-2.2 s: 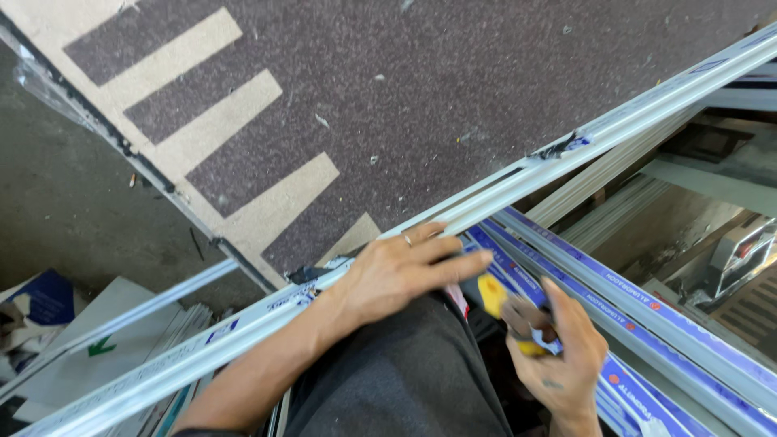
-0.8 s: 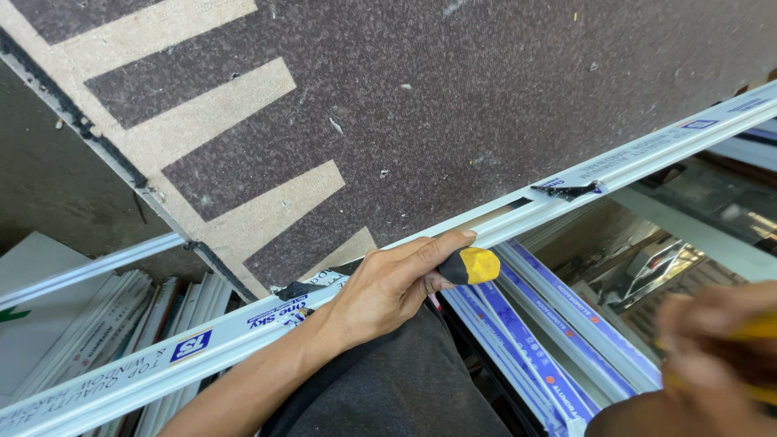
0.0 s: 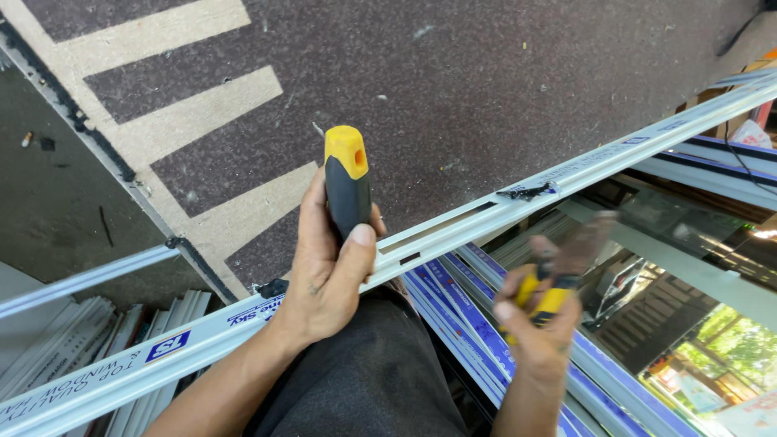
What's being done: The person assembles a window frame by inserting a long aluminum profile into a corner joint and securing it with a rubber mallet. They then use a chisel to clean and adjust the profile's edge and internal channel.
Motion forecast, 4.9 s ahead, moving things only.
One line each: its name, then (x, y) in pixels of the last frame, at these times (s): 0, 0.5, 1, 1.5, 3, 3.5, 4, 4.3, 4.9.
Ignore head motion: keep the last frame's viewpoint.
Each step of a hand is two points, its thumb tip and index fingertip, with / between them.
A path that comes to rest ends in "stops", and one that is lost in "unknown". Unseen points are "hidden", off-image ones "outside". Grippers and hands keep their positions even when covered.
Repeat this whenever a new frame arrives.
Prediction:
short yellow and black screwdriver: (348, 194) (340, 202) (505, 16) outside outside stops
pliers with bright yellow and black handles: (559, 277) (376, 251) (492, 82) outside outside stops
white aluminum window frame: (395, 252) (395, 252) (395, 252) (395, 252) (395, 252) (417, 219) (516, 254) (603, 244) (657, 219)
left hand: (372, 232)/(346, 162) (383, 216)/(374, 204) (561, 44)/(545, 39) outside (463, 245)/(417, 259) (423, 196)/(392, 232) (538, 227)/(501, 257) (635, 282)/(596, 297) outside
right hand: (504, 304)/(540, 245) (415, 329)/(432, 249) (507, 231)/(510, 206) (595, 217)/(595, 195) unknown

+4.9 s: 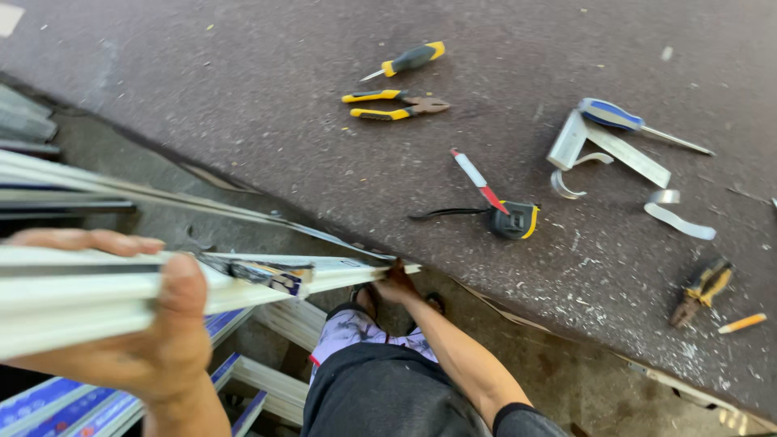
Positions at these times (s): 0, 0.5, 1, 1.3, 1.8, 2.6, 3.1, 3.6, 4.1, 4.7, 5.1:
white aluminum window frame: (200, 285) (338, 299) (448, 283) (450, 270) (551, 217) (538, 329) (525, 372) (516, 374) (506, 383) (491, 382) (469, 379)
flat dark metal file: hidden outside outside outside outside (555, 334) (536, 353) (557, 343) (566, 344) (551, 339) (566, 338)
left hand: (166, 279)/(31, 288) (433, 310)/(359, 291) (478, 255)/(445, 244) (482, 251)/(443, 232) (503, 392)/(416, 282) outside/(554, 239) outside/(479, 297) (738, 406)/(480, 292) (723, 434)/(463, 305) (707, 435)/(455, 294) (652, 419)/(446, 289)
right hand: (352, 269)/(360, 251) (390, 311)/(394, 300) (477, 354)/(473, 324) (706, 353)/(713, 342) outside (593, 357)/(571, 334) (590, 377)/(542, 338) (602, 364)/(560, 327) (603, 367)/(555, 333) (597, 369)/(556, 334) (597, 361)/(560, 333)

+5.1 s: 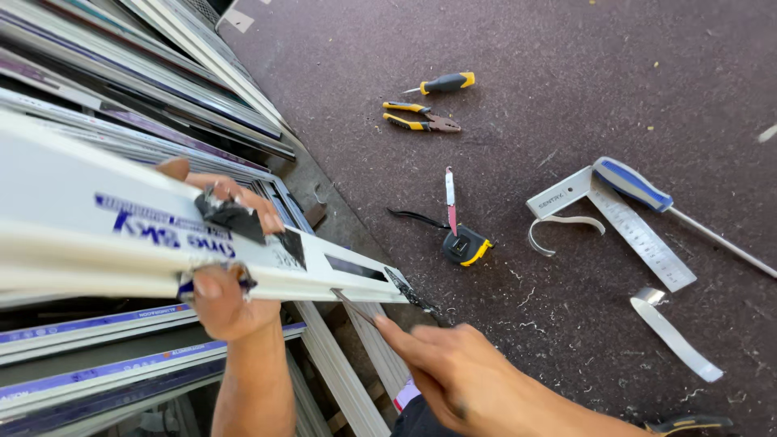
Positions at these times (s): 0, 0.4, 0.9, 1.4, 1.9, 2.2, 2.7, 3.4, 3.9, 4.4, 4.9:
white aluminum window frame: (212, 249) (213, 245) (217, 242) (218, 229) (233, 221) (245, 211) (269, 204) (266, 191) (274, 186) (294, 185) (313, 187)
flat dark metal file: (384, 328) (379, 320) (387, 328) (391, 320) (387, 327) (389, 325) (387, 329) (379, 328) (378, 327) (372, 333) (377, 352)
left hand: (207, 274)/(186, 176) (191, 265)/(175, 171) (198, 270)/(178, 167) (208, 264)/(203, 173) (229, 247)/(193, 166) (242, 245)/(170, 162) (263, 229)/(201, 146) (264, 222)/(191, 135) (267, 222)/(222, 147) (263, 226)/(227, 149) (297, 233)/(232, 161)
right hand: (409, 368)/(372, 316) (406, 365)/(374, 314) (400, 352)/(368, 306) (421, 351)/(383, 303) (408, 352)/(388, 311) (407, 343)/(389, 311) (409, 349)/(394, 314) (402, 344)/(388, 309) (404, 344)/(391, 308) (406, 347)/(397, 313) (403, 365)/(399, 331)

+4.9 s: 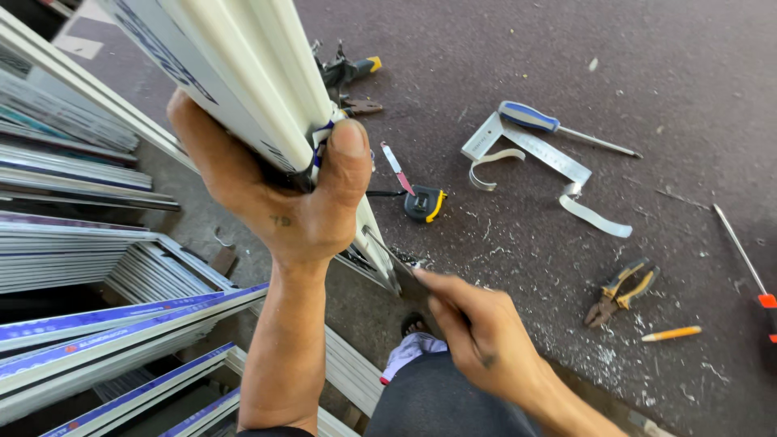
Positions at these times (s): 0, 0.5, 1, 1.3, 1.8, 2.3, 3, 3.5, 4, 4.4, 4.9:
white aluminum window frame: (310, 134) (301, 135) (275, 138) (279, 139) (293, 156) (272, 159) (284, 161) (274, 156) (264, 144) (276, 154) (274, 153)
flat dark metal file: (414, 278) (417, 285) (425, 302) (417, 293) (407, 278) (405, 276) (418, 288) (409, 284) (404, 272) (413, 284) (404, 273)
left hand: (352, 133)/(249, 87) (339, 147)/(222, 89) (309, 143)/(177, 79) (310, 144)/(170, 76) (334, 157)/(194, 95) (314, 154)/(136, 101) (316, 158)/(135, 105) (303, 155)/(127, 114) (305, 159)/(154, 89) (310, 155)/(146, 102) (313, 156)/(148, 92)
right hand: (427, 299)/(412, 270) (435, 303)/(419, 271) (451, 331)/(435, 305) (435, 330)/(425, 299) (418, 299)/(404, 270) (410, 297)/(400, 274) (422, 306)/(411, 278) (420, 305)/(407, 280) stops

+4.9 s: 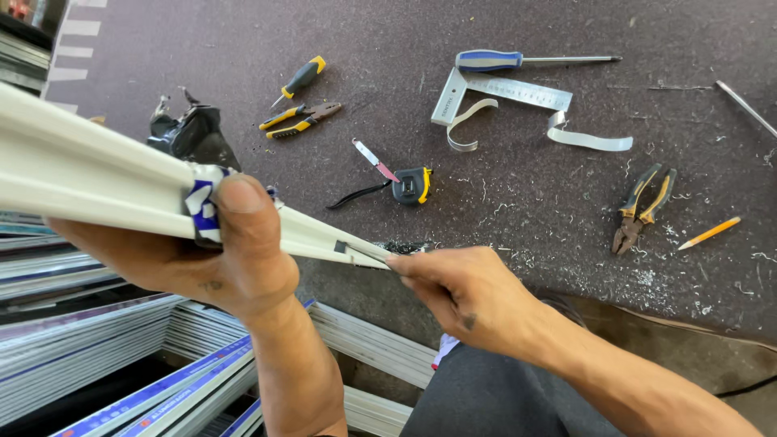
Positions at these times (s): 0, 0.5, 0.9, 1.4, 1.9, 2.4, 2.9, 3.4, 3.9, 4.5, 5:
white aluminum window frame: (204, 200) (213, 203) (192, 229) (176, 265) (181, 285) (197, 248) (208, 239) (187, 273) (202, 233) (210, 232) (203, 217)
flat dark metal file: (401, 265) (415, 272) (407, 271) (399, 283) (408, 297) (409, 284) (393, 262) (437, 276) (423, 276) (409, 267) (405, 259)
left hand: (240, 190)/(52, 186) (246, 193)/(67, 184) (220, 223)/(55, 206) (189, 286)/(77, 244) (173, 297)/(91, 248) (223, 239)/(99, 215) (236, 246)/(130, 226) (205, 279)/(121, 255) (243, 236)/(130, 204) (240, 224)/(102, 210) (241, 203)/(99, 174)
right hand: (421, 292)/(402, 268) (447, 303)/(423, 275) (448, 297)/(410, 269) (445, 322)/(397, 279) (458, 324)/(407, 286) (455, 317)/(397, 277) (439, 289)/(393, 260) (485, 301)/(432, 267) (470, 298)/(420, 269) (449, 291)/(392, 259) (445, 283)/(399, 258)

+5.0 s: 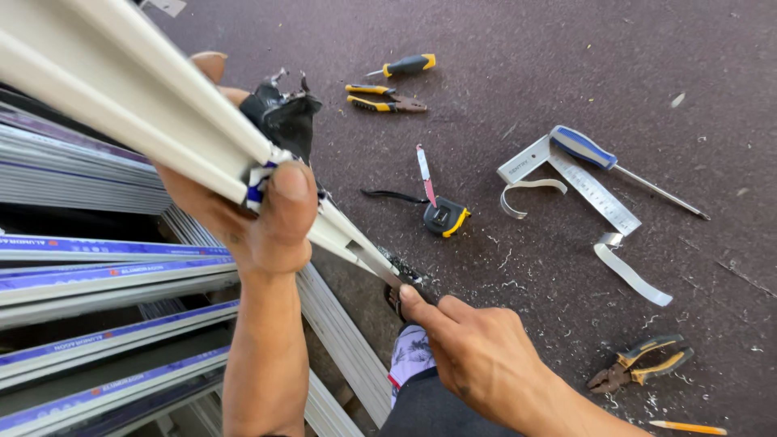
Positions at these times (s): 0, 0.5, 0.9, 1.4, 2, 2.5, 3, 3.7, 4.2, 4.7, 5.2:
white aluminum window frame: (261, 172) (266, 174) (240, 167) (226, 155) (233, 134) (269, 144) (261, 145) (249, 154) (226, 166) (236, 170) (238, 159)
flat dark metal file: (407, 290) (401, 285) (401, 293) (401, 290) (393, 279) (425, 313) (388, 278) (397, 295) (387, 305) (397, 299) (391, 289)
left hand: (299, 180)/(199, 88) (295, 174)/(195, 102) (263, 177)/(141, 112) (257, 170)/(157, 89) (261, 147)/(172, 68) (297, 145)/(213, 77) (296, 161)/(218, 86) (274, 157)/(183, 67) (242, 173)/(161, 85) (260, 180)/(178, 82) (275, 160)/(190, 82)
right hand: (429, 332)/(403, 287) (431, 332)/(399, 285) (425, 341)/(399, 288) (423, 337)/(394, 282) (414, 326)/(391, 278) (454, 335)/(435, 306) (397, 295)/(384, 275) (417, 303)/(383, 285) (396, 300)/(358, 285) (397, 293)/(358, 273) (398, 287)/(361, 264)

